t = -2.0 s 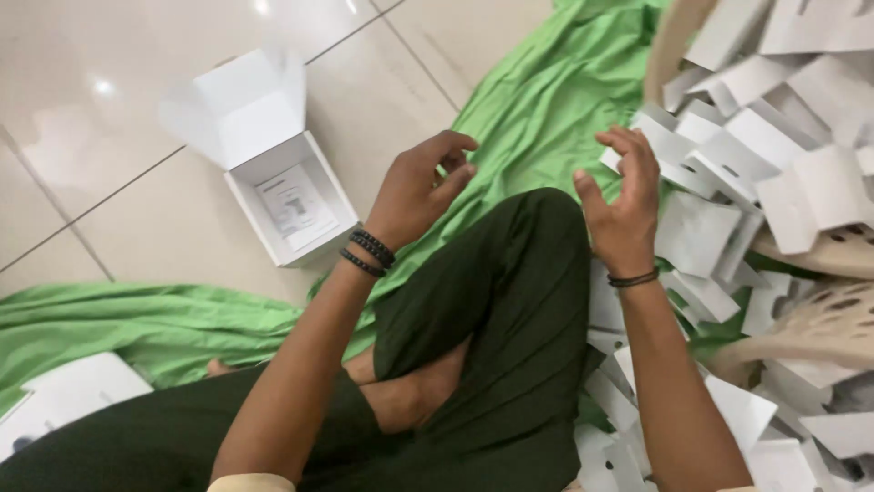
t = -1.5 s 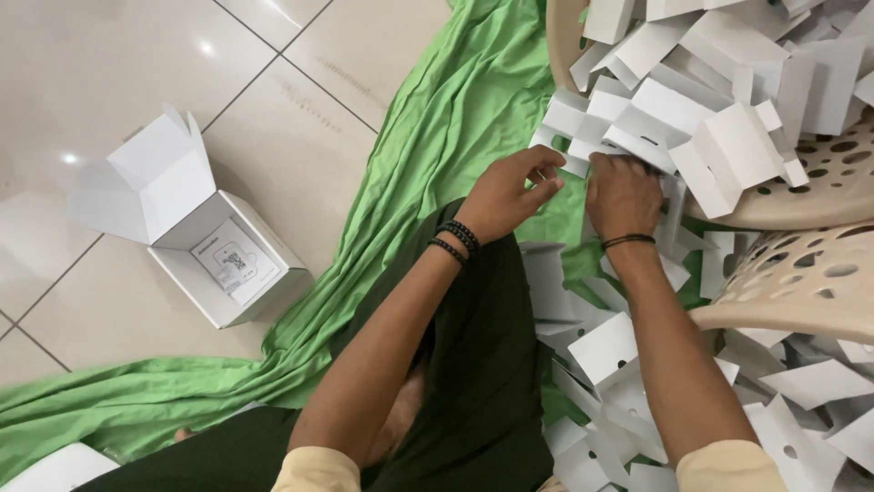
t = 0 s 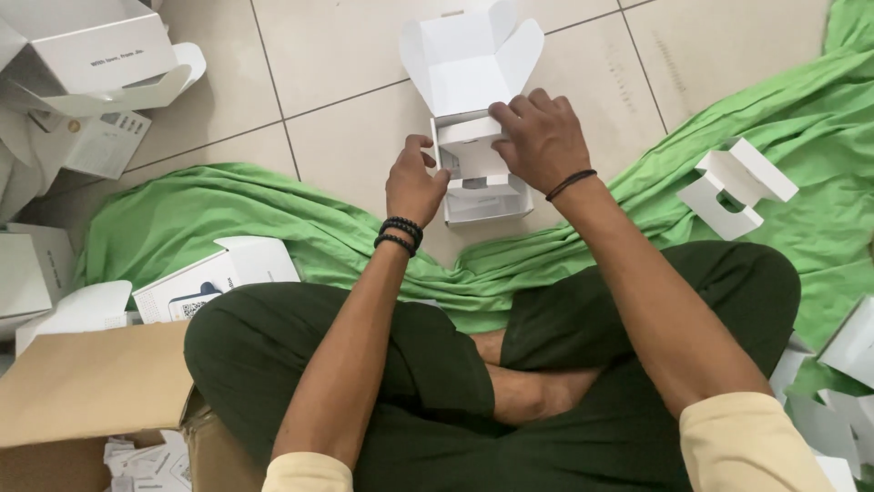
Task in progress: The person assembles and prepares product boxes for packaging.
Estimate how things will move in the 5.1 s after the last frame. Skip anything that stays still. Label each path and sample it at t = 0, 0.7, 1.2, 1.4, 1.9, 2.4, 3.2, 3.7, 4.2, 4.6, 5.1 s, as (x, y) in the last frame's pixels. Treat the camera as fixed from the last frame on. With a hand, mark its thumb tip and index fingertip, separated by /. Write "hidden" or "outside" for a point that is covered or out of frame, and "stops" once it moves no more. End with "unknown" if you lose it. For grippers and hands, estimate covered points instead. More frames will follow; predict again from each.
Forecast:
folded white cardboard insert with slot: (472, 150) (473, 145) (495, 157) (495, 157) (495, 157) (495, 157) (495, 157) (495, 157) (495, 157) hidden hidden
white cardboard tray with printed icons: hidden hidden hidden hidden hidden outside outside outside (780, 163) (507, 126) (489, 143)
left hand: (448, 171)/(427, 144) (448, 167)/(432, 145) (464, 158)/(444, 119) (604, 205)/(623, 154) outside outside outside outside (688, 244)/(694, 110) (485, 175)/(452, 107) (457, 191)/(436, 112)
right hand: (504, 144)/(503, 112) (502, 128)/(502, 111) (548, 141)/(548, 134) (715, 230)/(725, 220) outside outside outside outside (866, 273)/outside (550, 100)/(547, 55) (507, 137)/(524, 96)

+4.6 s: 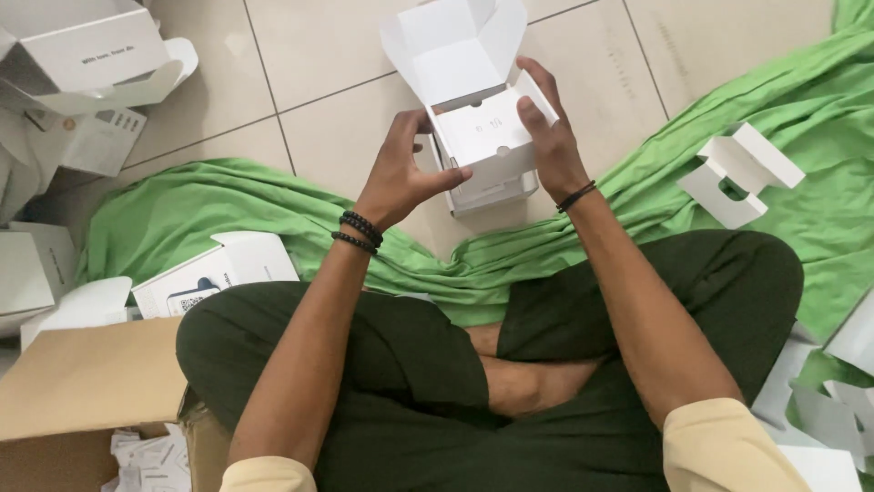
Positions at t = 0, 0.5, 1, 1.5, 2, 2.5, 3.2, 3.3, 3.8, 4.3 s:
white product box with hinged lid: (485, 153) (485, 153) (485, 153) (469, 152) (463, 149) (461, 160) (470, 147) (472, 149) (474, 165) (472, 161)
white cardboard tray with printed icons: (489, 128) (475, 145) (470, 147) (465, 158) (467, 132) (459, 148) hidden hidden hidden hidden
left hand: (469, 176)/(438, 111) (447, 192)/(425, 117) (445, 191)/(416, 123) (445, 192)/(422, 115) (442, 158)/(433, 132) (380, 73)/(405, 72) (387, 86)/(418, 94) (398, 92)/(424, 99) (442, 150)/(415, 149) (441, 152)/(425, 162)
right hand: (527, 102)/(527, 59) (492, 139)/(509, 99) (495, 142)/(504, 94) (495, 147)/(491, 122) (498, 184)/(510, 102) (538, 28)/(504, 42) (568, 81)/(522, 78) (562, 85)/(518, 79) (499, 149)/(518, 123) (499, 148)/(516, 139)

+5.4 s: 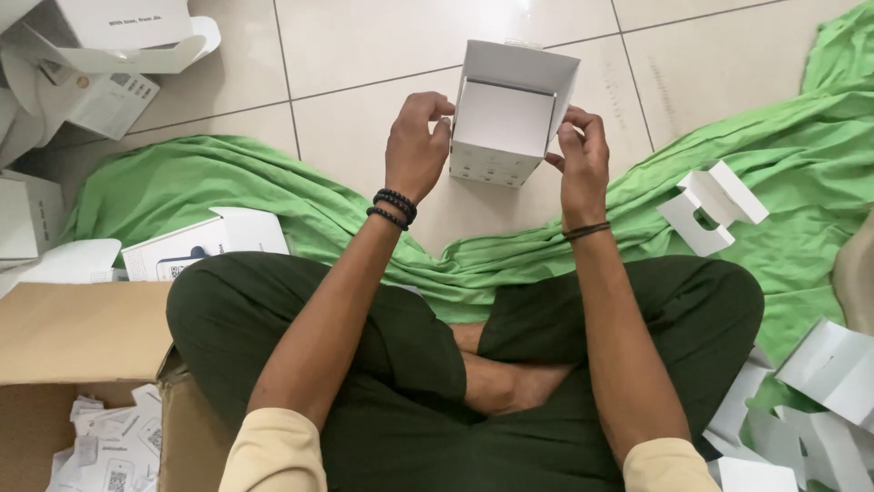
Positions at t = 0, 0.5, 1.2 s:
left hand: (443, 120)/(447, 107) (459, 93)/(458, 65) (464, 95)/(465, 49)
right hand: (568, 124)/(562, 115) (575, 107)/(567, 86) (580, 104)/(573, 77)

